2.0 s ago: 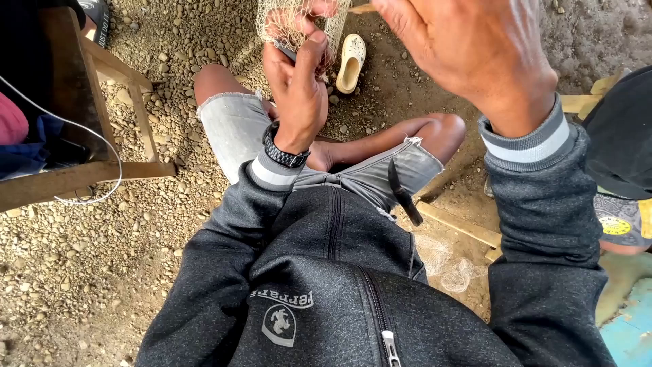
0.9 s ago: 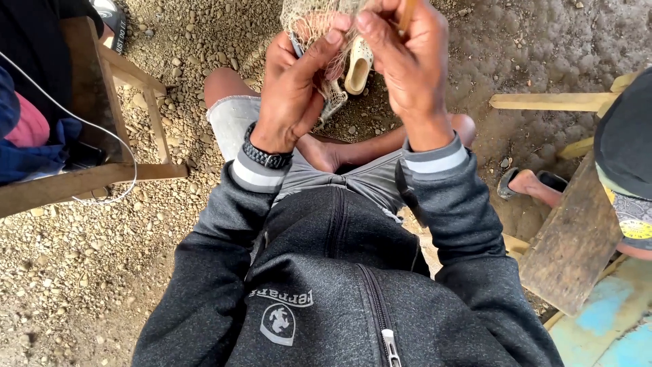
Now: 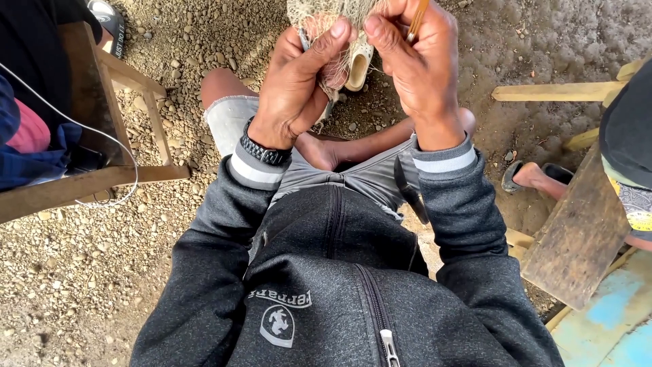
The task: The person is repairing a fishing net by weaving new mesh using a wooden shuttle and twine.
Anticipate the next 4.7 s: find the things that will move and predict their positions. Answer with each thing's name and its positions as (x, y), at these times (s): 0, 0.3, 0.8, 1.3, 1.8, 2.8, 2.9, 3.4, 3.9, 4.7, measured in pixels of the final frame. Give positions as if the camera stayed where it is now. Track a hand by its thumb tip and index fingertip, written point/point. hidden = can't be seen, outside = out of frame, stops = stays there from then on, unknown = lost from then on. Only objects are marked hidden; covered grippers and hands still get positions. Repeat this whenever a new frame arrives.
fishing net: (328, 22) (333, 25) (310, 28) (305, 44) (292, 41) (299, 32) (304, 34) (296, 39) (300, 38) (299, 34)
wooden netting shuttle with twine: (418, 20) (415, 24) (357, 71) (323, 191) (367, 109) (268, 258) (231, 270) (336, 96) (347, 83) (271, 243)
left hand: (343, 32)/(347, 28) (347, 33)/(335, 55) (324, 30)/(328, 40) (315, 72)/(277, 93) (312, 68)/(294, 104) (306, 40)/(317, 76) (314, 55)/(289, 84) (302, 43)/(317, 61) (302, 54)/(320, 67) (314, 59)/(282, 101)
right hand: (368, 18)/(371, 30) (367, 20)/(366, 34) (349, 90)/(353, 75) (325, 161)/(308, 142) (360, 124)/(343, 104) (287, 240)/(271, 229) (252, 255)/(230, 245) (349, 100)/(340, 93) (358, 81)/(356, 82) (283, 196)/(292, 217)

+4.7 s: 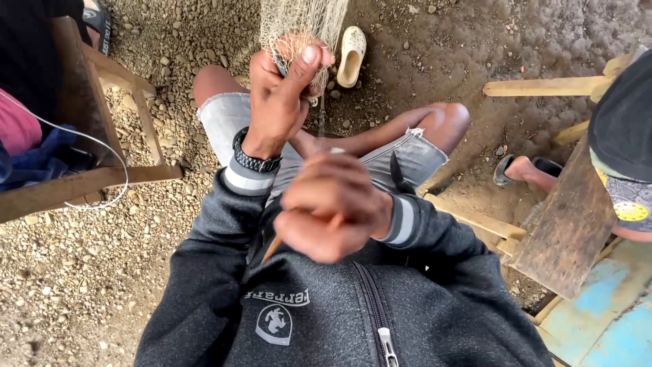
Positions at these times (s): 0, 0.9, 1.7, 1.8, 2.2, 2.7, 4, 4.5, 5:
fishing net: (301, 31) (294, 43) (296, 43) (293, 43) (291, 39) (293, 37) (283, 37) (288, 35) (302, 49)
wooden netting shuttle with twine: (277, 243) hidden hidden (373, 91) (350, 74) (341, 66) outside (338, 134) (325, 199)
left hand: (315, 56)/(283, 99) (324, 85)/(315, 99) (294, 72)/(280, 111) (291, 72)/(295, 91) (294, 75)/(271, 110) (304, 69)/(312, 77) (298, 63)/(266, 103) (317, 70)/(300, 104) (331, 96)/(326, 98)
right hand: (288, 195)/(298, 216) (360, 170)/(355, 148) (351, 83)/(348, 55) (354, 96)/(345, 67) (361, 66)/(357, 40) (349, 68)/(350, 57) (390, 5)/outside (393, 108)/(408, 141) (328, 175)/(324, 171)

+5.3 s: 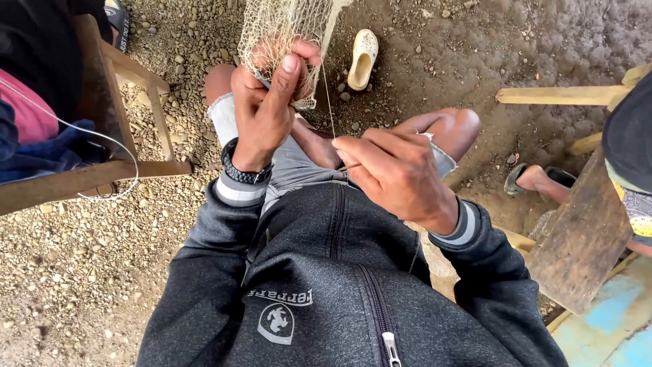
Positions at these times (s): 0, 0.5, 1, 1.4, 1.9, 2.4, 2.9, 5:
fishing net: (287, 39) (286, 34) (283, 36) (289, 31) (276, 22) (267, 28) (277, 24) (295, 42)
wooden netting shuttle with twine: (348, 167) (413, 76) (329, 66) (312, 88) (273, 176) hidden hidden hidden
left hand: (295, 62)/(276, 110) (284, 48)/(313, 34) (288, 53)/(319, 51) (298, 64)/(287, 112) (278, 56)/(290, 50) (296, 56)/(264, 61) (283, 47)/(280, 47) (304, 63)/(301, 53)
right hand: (341, 148)/(339, 143) (391, 59)/(389, 52) (344, 33)/(354, 50) (312, 81)/(315, 64) (198, 264)/(174, 270) (349, 25)/(374, 23) outside/(409, 27) unknown

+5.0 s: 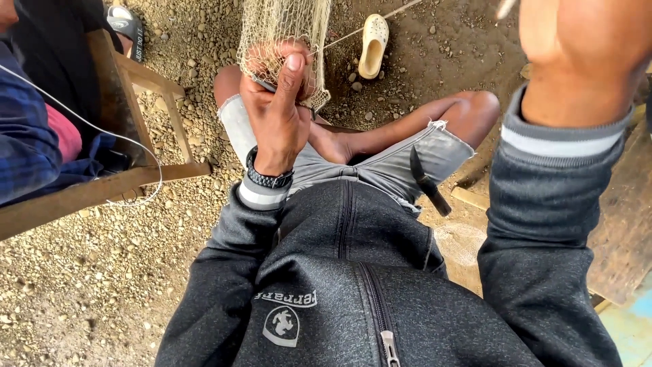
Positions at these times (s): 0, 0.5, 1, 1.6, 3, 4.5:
fishing net: (285, 39) (286, 43) (290, 36) (254, 36) (246, 24) (290, 27)
wooden netting shuttle with twine: hidden (491, 79) (503, 43) hidden (276, 60) (544, 109)
left hand: (296, 60)/(293, 50) (294, 76)/(284, 70) (287, 64)/(274, 78) (288, 81)/(267, 82) (245, 54)/(235, 60) (318, 73)/(312, 99)

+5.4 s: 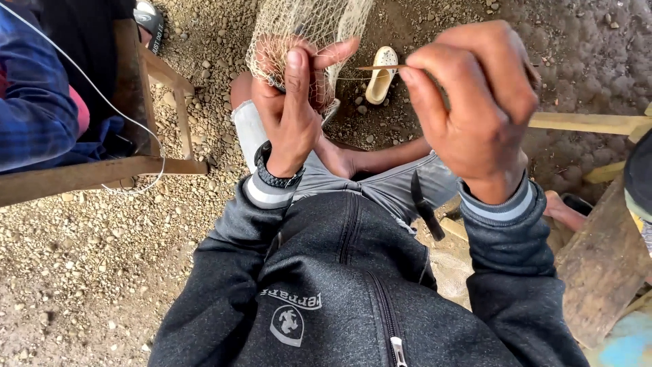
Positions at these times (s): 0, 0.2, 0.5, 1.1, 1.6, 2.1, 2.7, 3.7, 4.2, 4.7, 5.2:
fishing net: (306, 36) (308, 38) (313, 40) (327, 22) (327, 50) (317, 49) (324, 46) (316, 53) (317, 62) (315, 61) (327, 61)
wooden netting shuttle with twine: (395, 67) (375, 64) (369, 64) (296, 148) (246, 206) (300, 153) (365, 91) (263, 240) (256, 242) (284, 237) (279, 238)
left hand: (297, 56)/(308, 71) (301, 59)/(333, 79) (310, 64)/(339, 76) (315, 54)/(312, 76) (327, 94)/(309, 90) (319, 67)/(321, 93) (331, 70)/(343, 85) (325, 87)/(316, 73) (325, 93)/(314, 83) (328, 91)/(324, 80) (331, 95)/(325, 96)
right hand: (411, 53)/(419, 57) (390, 49)/(398, 64) (382, 47)/(391, 64) (283, 127)/(285, 119) (197, 231)/(201, 228) (347, 154)/(331, 145) (375, 91)/(376, 90) (261, 232)/(252, 235) (269, 231)/(252, 232) (293, 229)/(279, 226) (290, 228)/(277, 229)

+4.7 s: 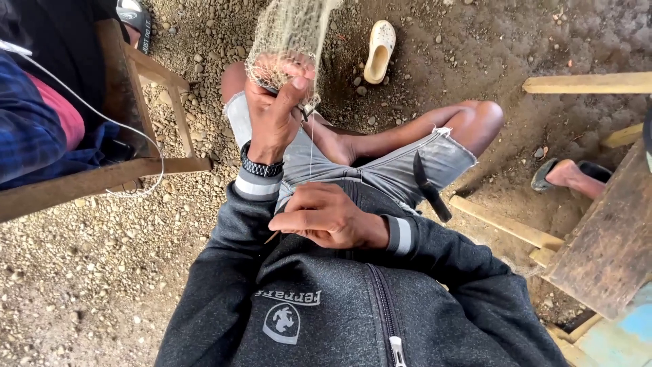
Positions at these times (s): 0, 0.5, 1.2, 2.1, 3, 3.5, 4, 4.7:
fishing net: (290, 46) (304, 44) (292, 44) (288, 46) (289, 44) (298, 33) (292, 38) (310, 49)
wooden netting shuttle with twine: (275, 236) (272, 235) hidden (270, 152) (357, 65) (353, 57) (347, 124) (342, 195)
left hand: (308, 77)/(302, 66) (312, 81)/(306, 82) (311, 78)/(297, 110) (294, 109)/(267, 80) (306, 73)/(305, 69) (311, 70)/(283, 112) (314, 72)/(318, 65) (332, 90)/(330, 84)
right hand: (284, 226)/(269, 224) (282, 224)/(269, 226) (345, 121)/(344, 129) (272, 163)/(281, 115) (388, 46)/(363, 56) (316, 66)/(316, 60) unknown

